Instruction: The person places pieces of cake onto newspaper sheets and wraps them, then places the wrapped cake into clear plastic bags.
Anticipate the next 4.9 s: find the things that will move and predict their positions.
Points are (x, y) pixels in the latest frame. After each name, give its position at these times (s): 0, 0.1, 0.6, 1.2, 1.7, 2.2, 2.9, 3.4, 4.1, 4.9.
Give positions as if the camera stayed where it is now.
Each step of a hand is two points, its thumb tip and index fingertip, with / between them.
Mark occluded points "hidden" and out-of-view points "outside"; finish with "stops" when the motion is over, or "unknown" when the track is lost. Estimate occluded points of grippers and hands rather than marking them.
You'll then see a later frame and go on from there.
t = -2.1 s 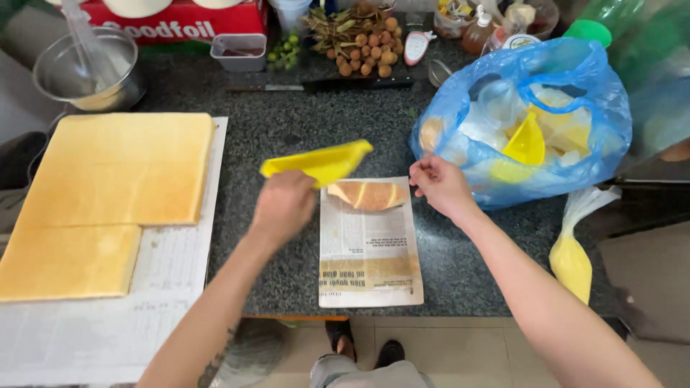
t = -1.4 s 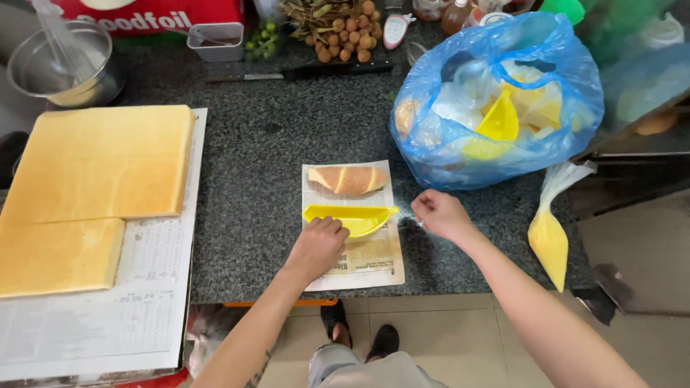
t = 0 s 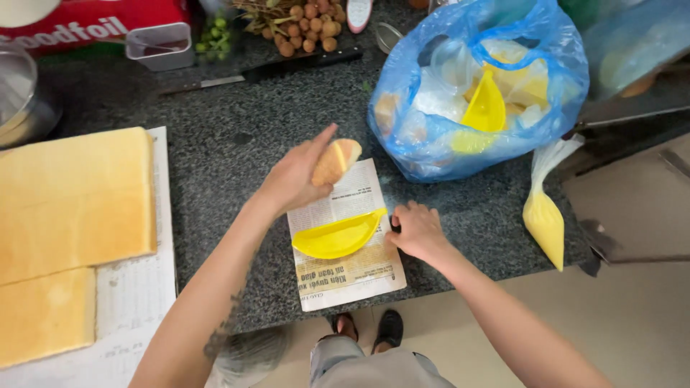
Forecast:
striped banana-shaped cake roll: (327, 167) (332, 198) (352, 237) (334, 239) stops
left hand: (328, 193)/(332, 124) (337, 223)/(343, 154) (358, 262)/(365, 205) (323, 258)/(317, 210) (301, 259)/(294, 244) (310, 256)/(290, 214) (364, 258)/(368, 217) (366, 249)/(365, 234) (362, 239)/(367, 232) (334, 275)/(329, 214)
right hand: (389, 236)/(399, 226) (395, 224)/(405, 218) (405, 208)/(410, 204) (354, 260)/(344, 223) (351, 259)/(341, 222) (347, 260)/(337, 227) (373, 215)/(371, 218) (376, 226)/(376, 230) (370, 219)/(374, 225) (365, 212)/(356, 203)

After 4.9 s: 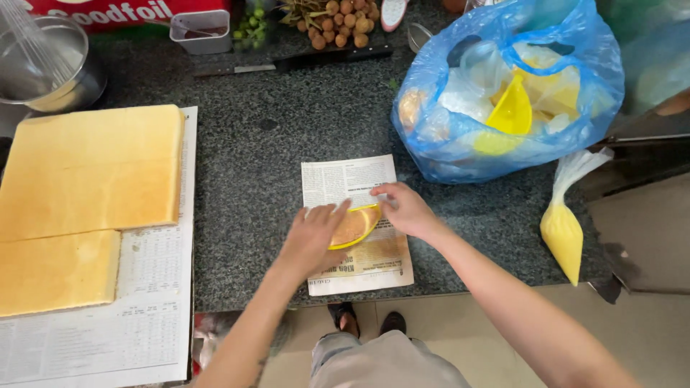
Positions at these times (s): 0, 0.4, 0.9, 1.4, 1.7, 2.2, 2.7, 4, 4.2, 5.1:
yellow banana-shaped plastic tray: (345, 228) (286, 195) (246, 204) (246, 204) (246, 204) (246, 204) (246, 204) (249, 206) (257, 205) (291, 167)
striped banana-shaped cake roll: (345, 227) (285, 195) (245, 204) (245, 204) (245, 204) (245, 204) (245, 204) (247, 208) (256, 205) (290, 167)
clear plastic lid: hidden hidden hidden hidden hidden hidden outside (202, 174) (226, 200) (254, 163)
left hand: (344, 260)/(346, 200) (290, 227)/(277, 170) (314, 189)/(294, 145) (447, 99)/(437, 103) (500, 66)/(488, 72) (454, 74)/(449, 76) (564, 5)/(553, 12) (212, 223)/(179, 175) (227, 234)/(210, 190) (258, 209)/(222, 153)
right hand: (381, 203)/(373, 194) (357, 176)/(365, 179) (316, 160)/(290, 170) (605, 60)/(571, 54) (666, 60)/(628, 55) (640, 56)/(606, 57) (627, 31)/(606, 21) (282, 154)/(276, 156) (288, 157)/(283, 161) (239, 171)/(270, 147)

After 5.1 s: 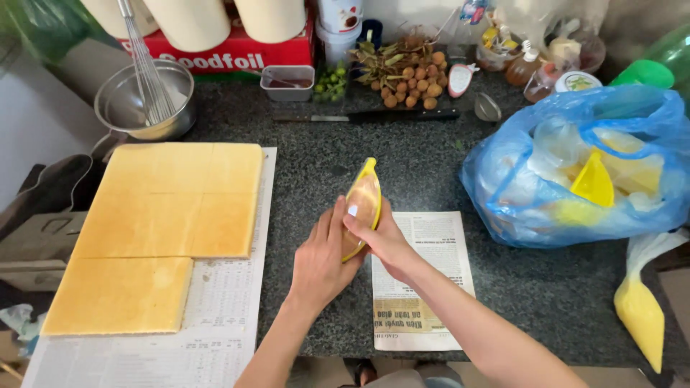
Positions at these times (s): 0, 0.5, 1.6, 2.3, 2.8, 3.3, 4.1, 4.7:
yellow banana-shaped plastic tray: (360, 211) (375, 198) (372, 247) (429, 172) (505, 244) (655, 204) (645, 182) (652, 180)
striped banana-shaped cake roll: (360, 211) (375, 201) (374, 247) (429, 175) (508, 245) (665, 204) (655, 183) (675, 184)
clear plastic lid: (360, 209) (380, 203) (380, 263) (447, 189) (595, 274) outside outside outside
orange and white label sticker: hidden hidden hidden hidden hidden hidden (575, 159) outside
left hand: (361, 254)/(339, 198) (384, 251)/(367, 204) (335, 186)/(343, 197) (397, 241)/(398, 250) (597, 239)/(572, 223) outside/(678, 147) (560, 162)/(567, 144) outside
right hand: (348, 216)/(365, 194) (372, 209)/(379, 178) (379, 291)/(353, 214) (470, 195)/(425, 169) (614, 283)/(570, 228) outside outside outside

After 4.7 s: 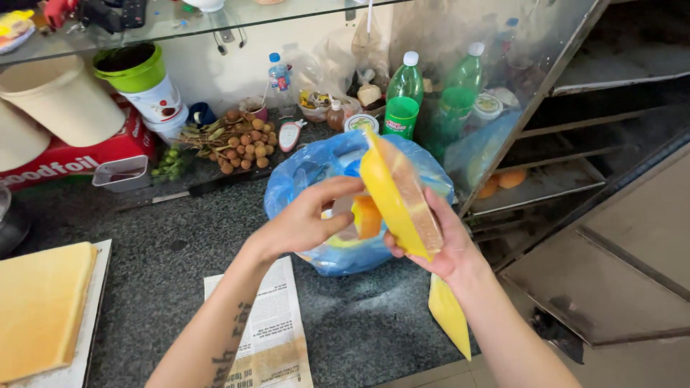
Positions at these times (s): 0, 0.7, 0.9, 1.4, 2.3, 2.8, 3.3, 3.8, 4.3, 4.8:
yellow banana-shaped plastic tray: (397, 197) (399, 219) (381, 225) (337, 237) (241, 253) (224, 335) outside hidden hidden hidden
striped banana-shaped cake roll: (411, 196) (415, 221) (396, 225) (342, 235) (243, 252) (226, 334) outside hidden hidden hidden
clear plastic lid: (413, 195) (417, 219) (398, 224) (342, 234) (242, 251) (225, 333) outside hidden hidden hidden
orange and white label sticker: (364, 217) (362, 234) (330, 232) (232, 218) (245, 241) (239, 332) outside hidden hidden hidden
left hand: (350, 220)/(368, 187) (369, 267)/(352, 189) (356, 263)/(322, 184) (263, 237)/(243, 178) (257, 240)/(254, 211) (250, 314)/(264, 278) outside outside unknown
right hand: (432, 189)/(393, 197) (436, 207)/(392, 212) (420, 211)/(376, 215) (367, 226)/(350, 231) (294, 234)/(293, 227) (302, 292)/(291, 271) outside outside unknown

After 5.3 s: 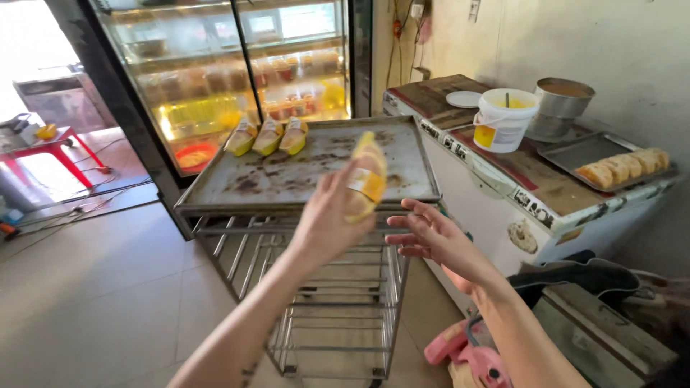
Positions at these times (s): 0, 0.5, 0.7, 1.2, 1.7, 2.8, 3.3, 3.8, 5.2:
yellow banana-shaped plastic tray: (364, 178) (320, 125) (313, 126) (306, 112) hidden hidden hidden hidden hidden
striped banana-shaped cake roll: (365, 177) (320, 123) (314, 125) (306, 111) hidden hidden hidden hidden hidden
clear plastic lid: (365, 176) (320, 122) (314, 123) (306, 110) hidden hidden hidden hidden hidden
orange and white label sticker: (365, 182) (321, 118) (314, 118) (307, 104) hidden hidden hidden hidden hidden
left hand: (370, 218)/(351, 157) (337, 146)/(323, 118) (333, 138)/(316, 118) (400, 118)/(389, 89) outside unknown
right hand: (413, 216)/(403, 204) (421, 151)/(414, 156) (401, 147)/(398, 154) (429, 151)/(423, 163) outside unknown

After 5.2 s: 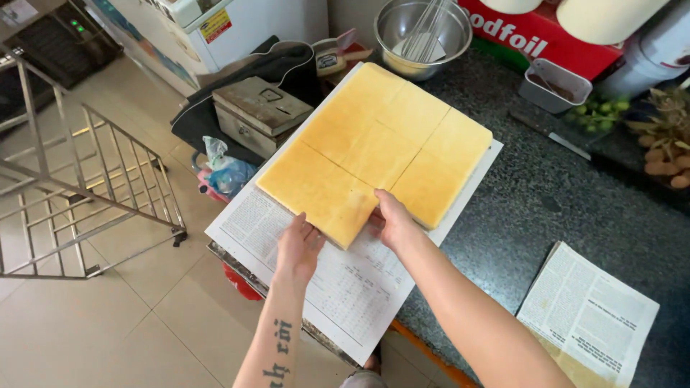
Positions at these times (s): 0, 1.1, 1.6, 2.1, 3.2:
square piece of sponge cake: (341, 207) (546, 262) (612, 362) (585, 356) (584, 354)
left hand: (299, 216)/(306, 215) (531, 256)/(497, 220) (604, 355)/(581, 304) (578, 347)/(558, 308) (551, 333)/(536, 308)
right hand: (376, 190)/(369, 196) (601, 273)/(590, 267) (667, 385)/(659, 381) (628, 375)/(621, 373) outside/(645, 382)

